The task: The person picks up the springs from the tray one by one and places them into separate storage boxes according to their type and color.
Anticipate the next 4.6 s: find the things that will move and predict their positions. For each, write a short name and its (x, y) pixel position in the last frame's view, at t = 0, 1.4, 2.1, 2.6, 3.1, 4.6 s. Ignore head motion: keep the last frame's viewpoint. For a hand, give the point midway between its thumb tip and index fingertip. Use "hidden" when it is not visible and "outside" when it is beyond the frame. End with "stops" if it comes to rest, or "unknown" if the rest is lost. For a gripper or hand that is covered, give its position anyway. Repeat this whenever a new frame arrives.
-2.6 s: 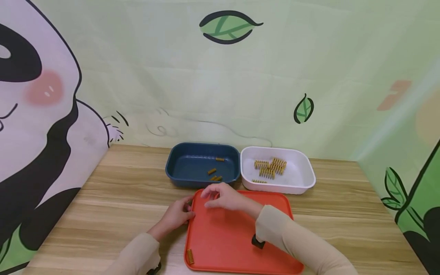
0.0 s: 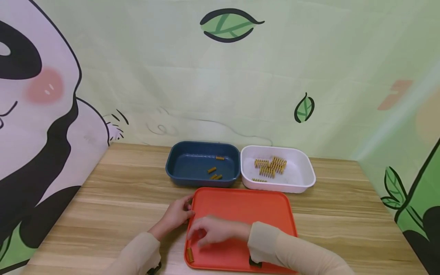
small yellow-brown spring: (190, 255) (192, 255) (195, 254) (195, 250) (195, 244) (195, 222)
right hand: (193, 235) (193, 243) (198, 242) (198, 240) (197, 234) (198, 214)

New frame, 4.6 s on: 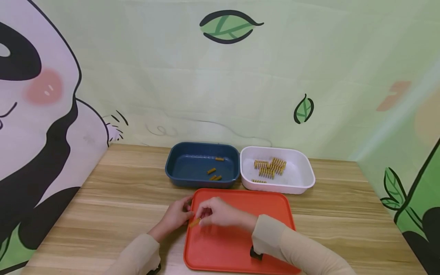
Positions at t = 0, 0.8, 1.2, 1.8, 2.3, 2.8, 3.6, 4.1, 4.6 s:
small yellow-brown spring: (195, 223) (198, 210) (200, 201) (202, 191) (206, 183) (210, 178) (214, 174) (214, 170) (213, 170)
right hand: (197, 215) (201, 203) (203, 195) (204, 187) (208, 178) (210, 173) (214, 169) (214, 166) (214, 165)

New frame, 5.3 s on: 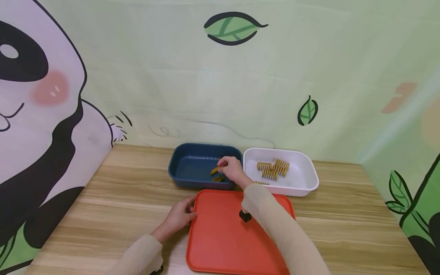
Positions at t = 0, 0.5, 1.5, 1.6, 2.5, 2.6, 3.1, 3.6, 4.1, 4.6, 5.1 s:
left hand: (197, 200) (197, 200) (197, 199) (197, 199) (196, 199) (196, 199) (197, 199) (197, 199) (197, 199) (196, 197) (193, 184)

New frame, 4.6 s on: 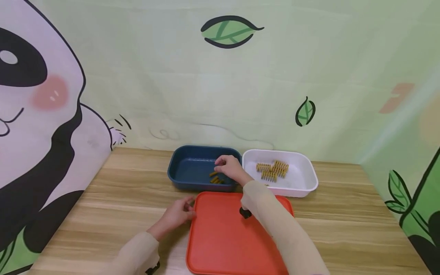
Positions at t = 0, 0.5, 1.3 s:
left hand: (195, 199) (193, 186) (170, 158)
right hand: (213, 164) (214, 166) (244, 151)

